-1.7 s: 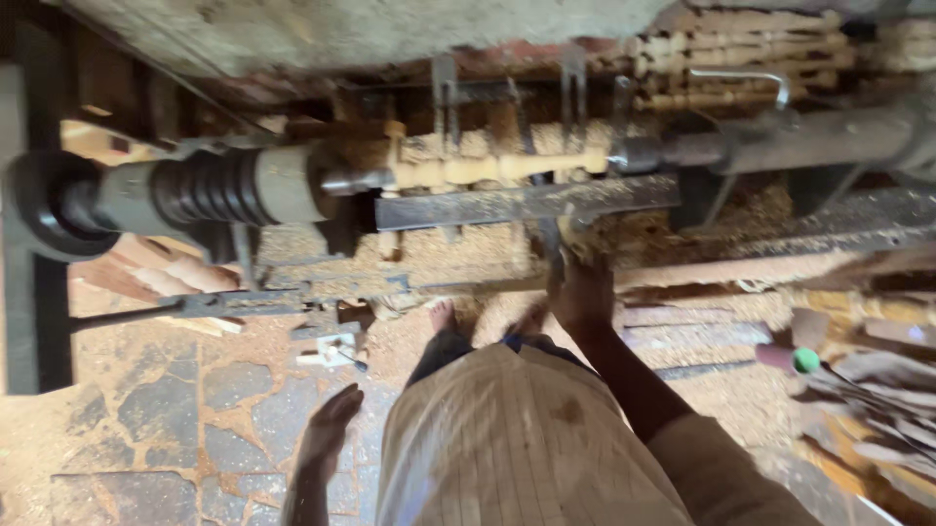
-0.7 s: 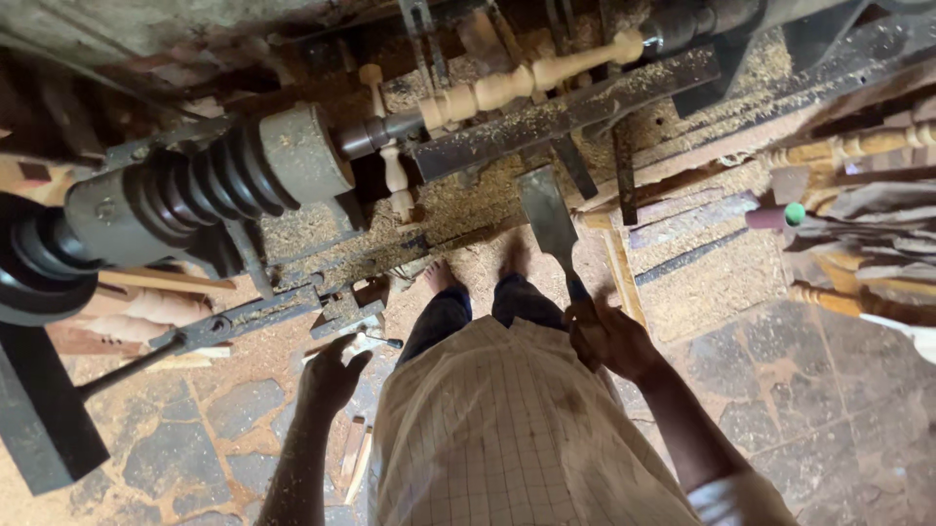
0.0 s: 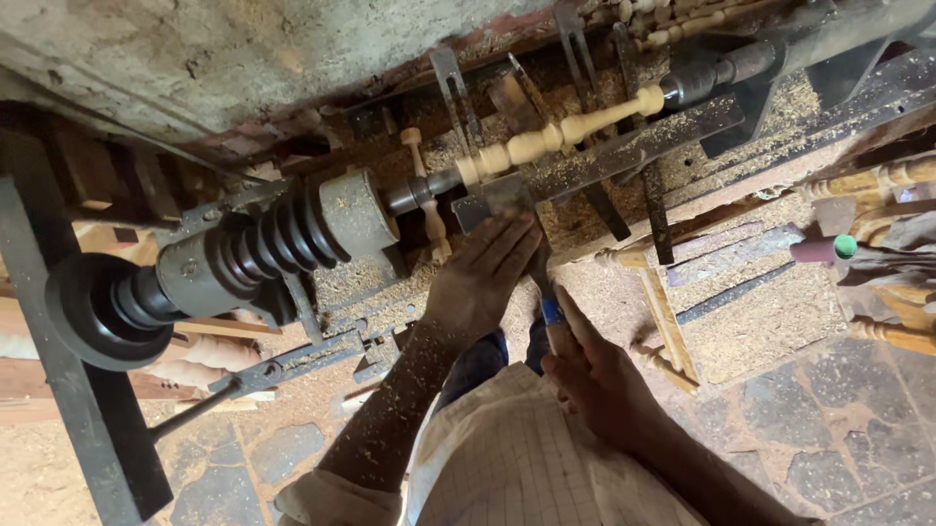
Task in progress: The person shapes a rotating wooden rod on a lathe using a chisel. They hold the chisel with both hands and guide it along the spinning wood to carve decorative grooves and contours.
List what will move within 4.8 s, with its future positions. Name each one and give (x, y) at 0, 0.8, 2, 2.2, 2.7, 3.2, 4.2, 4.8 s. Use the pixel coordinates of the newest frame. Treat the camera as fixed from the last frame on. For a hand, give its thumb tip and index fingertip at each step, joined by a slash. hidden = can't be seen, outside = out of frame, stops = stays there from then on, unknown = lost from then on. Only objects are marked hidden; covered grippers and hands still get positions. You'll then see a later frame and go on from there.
wide chisel with blue band and wooden handle: (548, 301) (549, 295) (624, 241) (574, 283) (546, 298) (571, 288) (626, 237) (584, 283)
left hand: (530, 266)/(536, 231) (525, 248)/(525, 217) (562, 236)/(550, 203) (534, 249)/(532, 215) (513, 253)/(521, 215) (518, 248)/(524, 214) (572, 233)/(548, 200) (560, 247)/(564, 200)
right hand: (550, 365)/(564, 290) (560, 351)/(563, 274) (664, 280)/(621, 223) (602, 342)/(589, 267) (553, 364)/(556, 272) (592, 354)/(578, 271) (674, 271)/(625, 231) (586, 339)/(593, 268)

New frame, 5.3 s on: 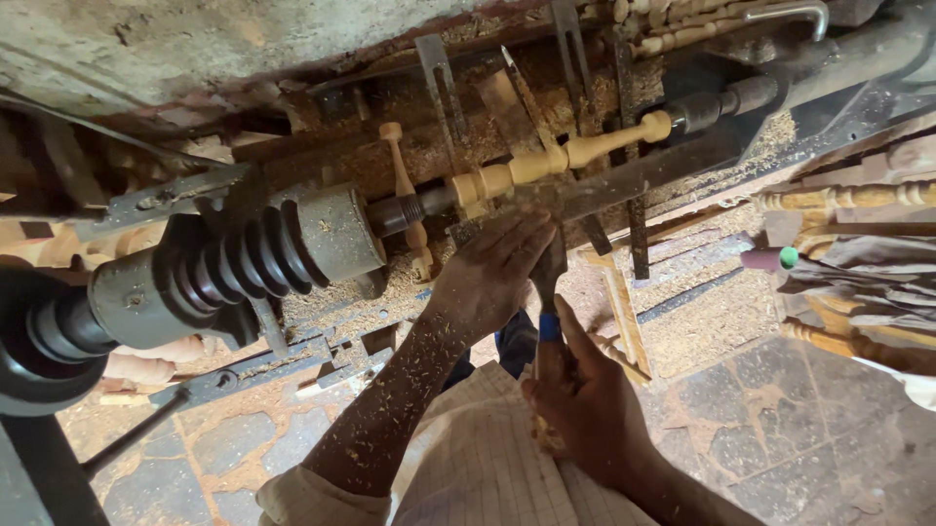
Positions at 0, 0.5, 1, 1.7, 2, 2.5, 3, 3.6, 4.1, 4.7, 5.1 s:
wide chisel with blue band and wooden handle: (548, 319) (498, 318) (566, 313) (513, 318) (582, 308) (588, 300) (588, 296) (587, 297) (589, 300) (627, 285) (648, 262)
left hand: (524, 262)/(549, 225) (529, 270)/(537, 228) (548, 249)/(560, 222) (527, 267)/(545, 227) (549, 263)/(554, 219) (547, 247)/(550, 215) (534, 251)/(543, 216) (537, 248)/(546, 212) (546, 247)/(551, 216) (572, 249)/(572, 206) (582, 242)/(576, 199)
right hand: (529, 382)/(561, 298) (454, 380)/(529, 294) (550, 381)/(571, 274) (493, 395)/(547, 303) (583, 374)/(586, 282) (606, 361)/(584, 270) (611, 361)/(579, 267) (609, 362)/(582, 271) (609, 356)/(584, 269) (660, 346)/(615, 259) (694, 310)/(627, 234)

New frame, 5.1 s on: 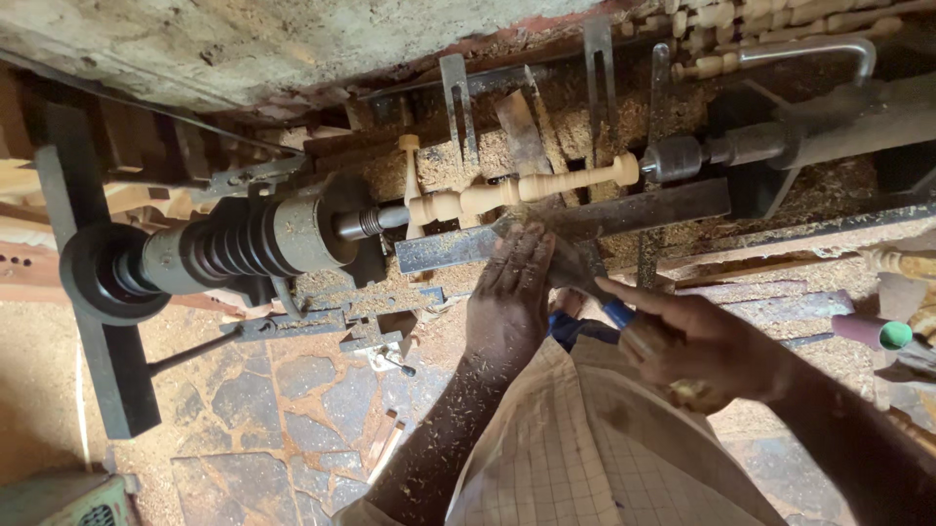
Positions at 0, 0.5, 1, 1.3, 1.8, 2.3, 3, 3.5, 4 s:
wide chisel with blue band and wooden handle: (613, 308) (639, 263) (604, 304) (594, 308) (548, 316) (595, 328) (597, 315) (600, 313) (679, 374)
left hand: (552, 273)/(546, 231) (581, 272)/(552, 226) (578, 279)/(580, 228) (549, 270)/(574, 235) (523, 273)/(556, 240) (545, 277)/(574, 240) (560, 266)/(570, 234) (562, 265)/(575, 231) (478, 349)/(457, 325)
right hand: (644, 370)/(605, 274) (686, 324)/(623, 245) (600, 380)/(605, 293) (566, 374)/(592, 295) (488, 352)/(544, 300) (552, 381)/(583, 302) (604, 371)/(596, 286) (605, 383)/(602, 288) (680, 409)/(674, 363)

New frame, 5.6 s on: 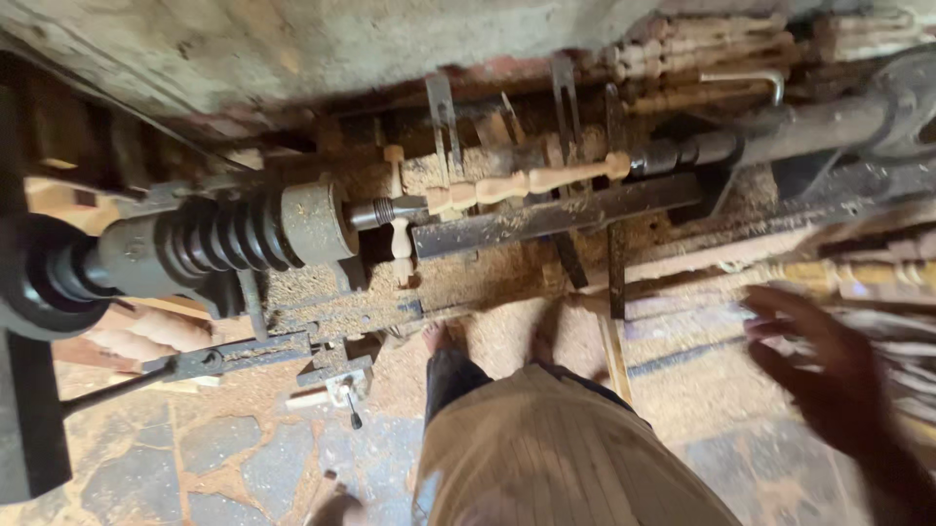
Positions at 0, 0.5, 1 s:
left hand: (371, 452)/(355, 439) (462, 460)/(442, 454) (467, 473)/(445, 469)

